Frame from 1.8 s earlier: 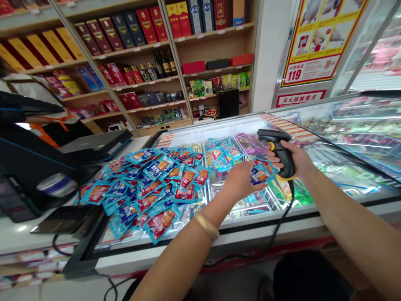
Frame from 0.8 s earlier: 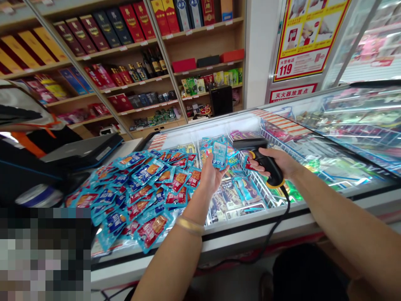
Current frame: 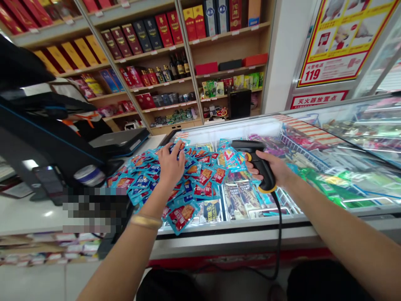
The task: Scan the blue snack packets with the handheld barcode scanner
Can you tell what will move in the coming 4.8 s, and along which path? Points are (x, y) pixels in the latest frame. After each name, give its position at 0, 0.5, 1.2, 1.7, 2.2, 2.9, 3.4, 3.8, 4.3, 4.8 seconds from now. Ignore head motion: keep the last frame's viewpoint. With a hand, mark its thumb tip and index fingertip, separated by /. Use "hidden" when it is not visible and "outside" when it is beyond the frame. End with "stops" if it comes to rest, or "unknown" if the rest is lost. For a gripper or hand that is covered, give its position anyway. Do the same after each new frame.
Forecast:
black and yellow barcode scanner: (259, 161) (264, 159) (317, 154) (292, 157) (265, 164) (255, 158) (226, 160) (229, 159) (245, 159) (244, 159)
blue snack packet with red label: hidden hidden (287, 167) (244, 151) (230, 153) (198, 142) hidden hidden hidden hidden
left hand: (183, 152)/(183, 143) (188, 161)/(184, 146) (285, 178)/(285, 157) (230, 147)/(239, 149) (220, 149)/(227, 151) (202, 146)/(199, 136) (183, 158)/(181, 150) (190, 148)/(192, 142) (221, 172)/(217, 175) (221, 173)/(219, 176)
right hand: (254, 153)/(251, 159) (260, 151)/(256, 157) (313, 146)/(306, 151) (288, 149)/(283, 154) (260, 158)/(256, 164) (249, 150)/(245, 157) (220, 151)/(218, 159) (224, 150)/(220, 157) (239, 151)/(237, 156) (238, 151)/(236, 156)

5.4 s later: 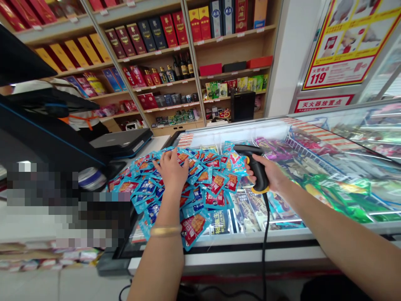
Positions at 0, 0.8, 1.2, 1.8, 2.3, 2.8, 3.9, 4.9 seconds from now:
black and yellow barcode scanner: (256, 165) (254, 167) (254, 169) (291, 159) (334, 172) (295, 176) (270, 185) (272, 199)
blue snack packet with red label: (180, 158) (205, 157) (208, 159) (241, 158) (297, 176) hidden (295, 180) (295, 180)
blue snack packet with navy label: hidden hidden hidden hidden hidden hidden (188, 173) (218, 185)
left hand: (186, 159)/(179, 149) (196, 151)/(207, 153) (204, 152)/(213, 157) (242, 161)/(239, 152) (298, 179)/(286, 168) (215, 174)/(209, 158) (193, 164)/(190, 157) (207, 175)/(214, 172)
right hand: (250, 156)/(248, 161) (250, 161)/(247, 167) (249, 163)/(246, 170) (286, 151)/(279, 156) (328, 163)/(323, 167) (293, 167)/(287, 173) (265, 174)/(259, 180) (265, 190)/(260, 196)

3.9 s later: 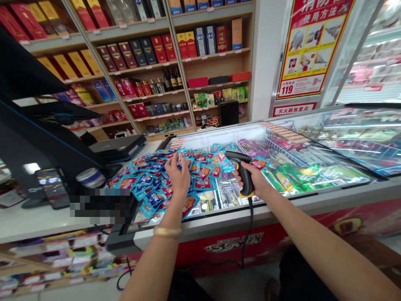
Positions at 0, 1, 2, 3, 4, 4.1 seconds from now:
black and yellow barcode scanner: (244, 171) (242, 178) (290, 167) (251, 177) (250, 184) (250, 184)
blue snack packet with navy label: (179, 161) (202, 169) (268, 162) stops
blue snack packet with navy label: hidden hidden hidden (196, 162) (205, 169) (205, 170)
left hand: (184, 159)/(181, 154) (196, 167)/(202, 166) (269, 170)/(262, 157) (190, 158)/(196, 156) (197, 164)/(206, 165) (197, 164)/(206, 166)
right hand: (239, 163)/(236, 168) (237, 171)/(235, 178) (286, 158)/(282, 162) (244, 169)/(244, 175) (242, 175)/(241, 182) (242, 175)/(241, 182)

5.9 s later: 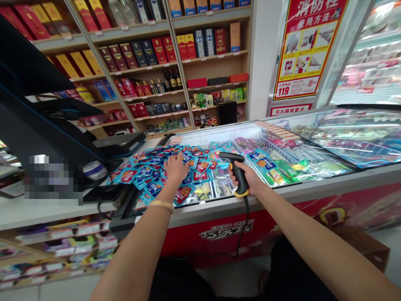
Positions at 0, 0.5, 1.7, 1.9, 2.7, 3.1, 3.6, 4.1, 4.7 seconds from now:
black and yellow barcode scanner: (238, 171) (239, 175) (308, 158) (306, 158) (246, 172) (245, 173) (245, 176) (245, 176) (295, 161)
blue snack packet with navy label: (184, 159) (192, 163) (265, 160) stops
blue snack packet with navy label: hidden hidden hidden hidden (187, 163) (193, 155) (209, 170) (209, 169) (250, 166)
left hand: (187, 162)/(181, 153) (182, 160)/(193, 157) (265, 168)/(261, 156) (268, 169)/(265, 158) (188, 170)/(189, 156) (196, 159)/(197, 156) (204, 163)/(211, 168) (207, 164)/(212, 169) (254, 172)/(251, 160)
right hand: (233, 163)/(231, 169) (232, 168)/(230, 173) (303, 151)/(300, 154) (302, 152)/(299, 154) (240, 164)/(238, 170) (239, 166)/(238, 172) (239, 168)/(238, 174) (239, 169)/(237, 174) (289, 154)/(286, 157)

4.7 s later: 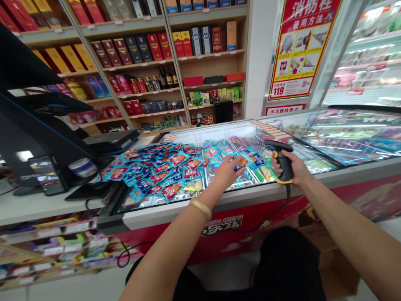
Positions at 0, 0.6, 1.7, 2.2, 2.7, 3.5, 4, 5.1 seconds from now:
black and yellow barcode scanner: (284, 159) (293, 156) (242, 169) (242, 169) (241, 170) (295, 156) (278, 161) (245, 167)
blue snack packet with navy label: (240, 164) (256, 158) (259, 156) (259, 156) (259, 156) (259, 156) hidden hidden
blue snack packet with red label: hidden hidden (190, 159) (195, 159) (197, 159) (257, 159) stops
left hand: (244, 170)/(242, 158) (256, 163)/(253, 151) (196, 160)/(189, 152) (194, 160)/(199, 157) (197, 161)/(200, 154) (262, 168)/(262, 160) (222, 160)/(215, 148) unknown
right hand: (278, 152)/(276, 155) (289, 150)/(284, 154) (238, 162)/(234, 166) (238, 163)/(236, 167) (238, 163)/(234, 167) (291, 151)/(287, 153) (274, 154)/(271, 157) (240, 161)/(237, 165)

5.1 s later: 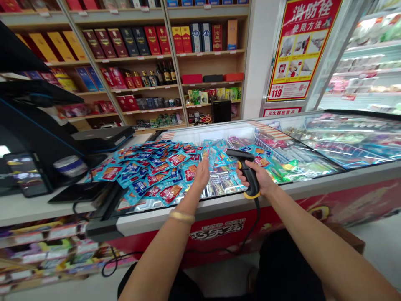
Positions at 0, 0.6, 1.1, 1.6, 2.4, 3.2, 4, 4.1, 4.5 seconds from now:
black and yellow barcode scanner: (248, 169) (272, 162) (293, 159) (278, 162) (238, 172) (235, 173) (276, 161) (274, 161) (233, 170)
blue snack packet with red label: hidden (233, 162) (260, 158) (264, 172) stops
blue snack packet with red label: hidden (190, 173) (190, 173) (190, 173) (191, 158) hidden (252, 162) (248, 166) (248, 166)
right hand: (243, 162)/(241, 166) (268, 156)/(265, 158) (291, 152)/(286, 156) (275, 155)/(270, 159) (232, 164)/(231, 170) (231, 166)/(229, 172) (273, 155)/(268, 159) (272, 156)/(267, 159) (231, 164)/(229, 168)

